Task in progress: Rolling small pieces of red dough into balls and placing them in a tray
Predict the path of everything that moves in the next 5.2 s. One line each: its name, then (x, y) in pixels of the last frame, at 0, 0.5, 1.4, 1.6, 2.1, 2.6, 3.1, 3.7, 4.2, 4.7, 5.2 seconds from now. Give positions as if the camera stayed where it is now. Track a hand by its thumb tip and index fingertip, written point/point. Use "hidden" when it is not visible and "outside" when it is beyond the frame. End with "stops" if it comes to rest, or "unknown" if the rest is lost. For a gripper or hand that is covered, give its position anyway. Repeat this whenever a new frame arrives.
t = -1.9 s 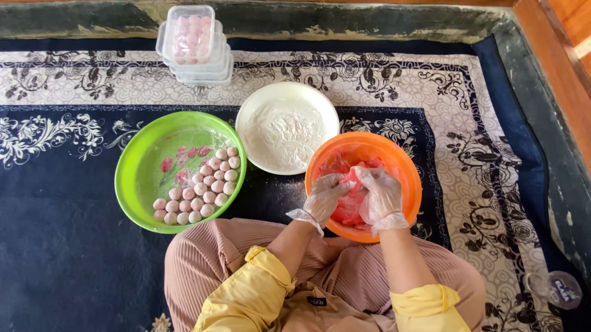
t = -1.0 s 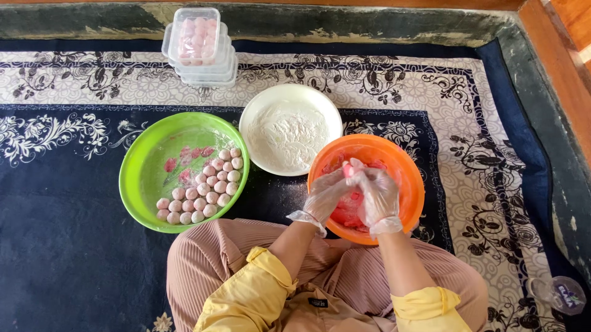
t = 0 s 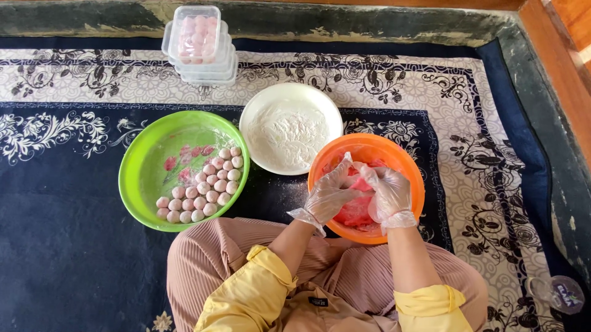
small piece of red dough: (358, 180) (365, 183) (356, 175) (357, 175) (358, 175) (364, 185) (366, 183) (337, 169) (356, 177) (361, 182) (366, 178)
left hand: (363, 196)/(360, 165) (365, 198)/(359, 168) (356, 184)/(351, 170) (342, 163)/(338, 154) (364, 181)/(350, 151) (365, 196)/(363, 157) (366, 194)/(360, 163) (347, 173)/(328, 152) (365, 181)/(357, 160) (356, 190)/(350, 160) (355, 184)/(346, 160)
right hand: (359, 164)/(361, 170) (368, 160)/(373, 168) (355, 164)/(362, 156) (344, 177)/(340, 157) (344, 175)/(346, 174) (363, 169)/(367, 169) (365, 161)/(372, 164) (336, 184)/(337, 170) (345, 170)/(351, 173) (366, 162)/(370, 167) (374, 163)/(381, 164)

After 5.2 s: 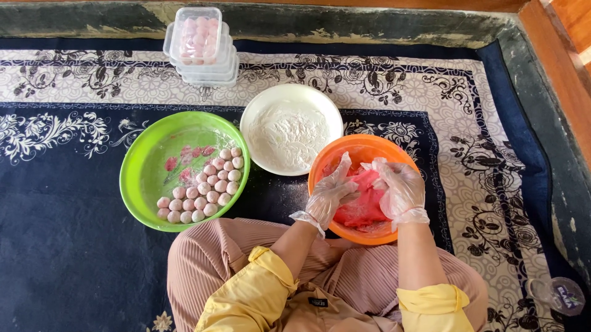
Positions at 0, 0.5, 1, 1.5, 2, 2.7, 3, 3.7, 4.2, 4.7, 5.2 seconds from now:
small piece of red dough: (367, 179) (337, 168) (352, 175) (363, 180) (366, 179) (343, 172) (350, 176) (364, 180) (342, 168) (347, 172) (347, 176)
left hand: (355, 185)/(347, 161) (343, 170)/(326, 150) (359, 185)/(349, 153) (360, 188)/(350, 159) (354, 187)/(345, 156) (346, 173)/(329, 149) (356, 182)/(344, 150) (354, 183)/(342, 153) (348, 172)/(333, 147) (354, 173)/(340, 143) (361, 178)/(355, 170)
right hand: (374, 164)/(381, 165) (342, 183)/(341, 161) (348, 172)/(353, 175) (364, 162)/(367, 168) (377, 158)/(383, 162) (358, 170)/(358, 160) (350, 172)/(348, 179) (371, 160)/(374, 166) (341, 176)/(343, 173) (346, 165)/(339, 166) (343, 178)/(346, 179)

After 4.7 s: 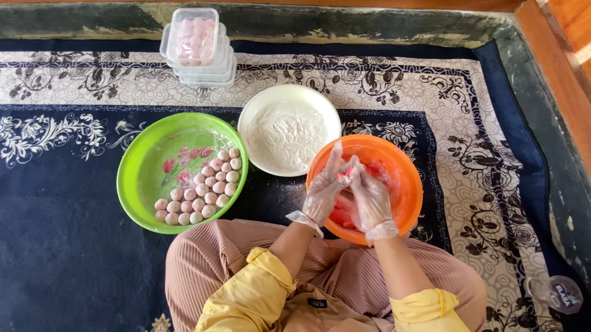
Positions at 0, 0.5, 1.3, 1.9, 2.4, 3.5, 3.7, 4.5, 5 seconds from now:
small piece of red dough: (346, 172) (346, 176) (336, 177) (337, 175) (339, 172) (352, 175) (356, 178) (357, 175) (345, 176)
left hand: (353, 173)/(339, 143) (360, 177)/(354, 170) (328, 166)/(331, 177) (341, 171)/(335, 170) (337, 160)/(340, 162) (356, 180)/(353, 153) (360, 185)/(359, 157) (352, 177)/(349, 159) (345, 174)/(332, 145)
right hand: (344, 165)/(338, 166) (342, 177)/(345, 178) (328, 183)/(334, 177) (325, 188)/(334, 165) (341, 181)/(355, 163) (350, 176)/(353, 178) (355, 168)/(358, 167) (349, 165)/(357, 163) (351, 185)/(342, 163)

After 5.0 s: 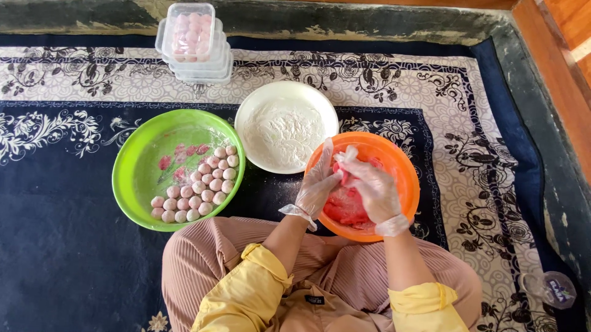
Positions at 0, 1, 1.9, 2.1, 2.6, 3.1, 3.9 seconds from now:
small piece of red dough: (343, 173) (357, 177) (352, 174) (350, 175) (346, 178) (355, 181) (356, 178)
left hand: (342, 172)/(330, 143) (352, 188)/(346, 147) (348, 168)/(348, 149) (346, 168)/(331, 143) (353, 193)/(339, 149) (353, 192)/(344, 146) (353, 175)/(347, 151)
right hand: (348, 182)/(340, 161) (354, 170)/(356, 169) (343, 169)/(347, 163) (326, 179)/(328, 171) (334, 176)/(336, 181) (350, 170)/(354, 170) (355, 162)/(360, 168)

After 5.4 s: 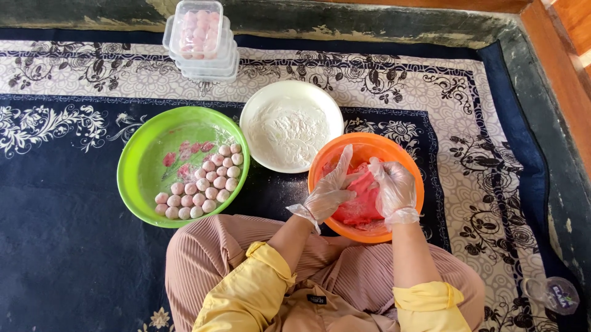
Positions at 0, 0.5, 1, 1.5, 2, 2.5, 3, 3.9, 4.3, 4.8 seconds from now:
small piece of red dough: (364, 178) (351, 172) (345, 171) (354, 175) (355, 174) (342, 170) (356, 181) (358, 183) (356, 182) (350, 174)
left hand: (356, 195)/(350, 147) (341, 167)/(343, 152) (349, 176)/(329, 139) (359, 180)/(357, 177) (347, 174)/(349, 179) (354, 176)/(344, 173) (364, 197)/(362, 177) (353, 197)/(353, 195) (357, 183)/(354, 182) (344, 164)/(344, 175)
right hand: (370, 160)/(374, 171) (346, 170)/(352, 171) (345, 169)/(346, 167) (349, 168)/(345, 177) (361, 161)/(360, 168) (359, 156)/(349, 161) (351, 166)/(357, 172) (341, 172)/(352, 182) (356, 160)/(356, 169) (354, 175)/(366, 153)

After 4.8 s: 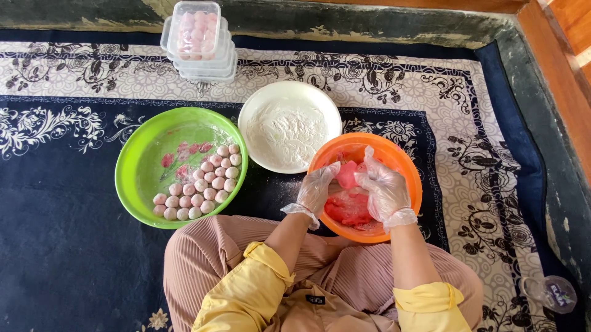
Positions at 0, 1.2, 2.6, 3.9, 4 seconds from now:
left hand: (342, 164)/(343, 175) (350, 171)/(359, 179) (343, 165)/(341, 159) (347, 154)/(352, 172) (339, 148)/(348, 161)
right hand: (352, 176)/(364, 153) (368, 152)/(360, 165) (349, 171)/(358, 145) (345, 180)/(339, 172) (345, 179)/(340, 172)

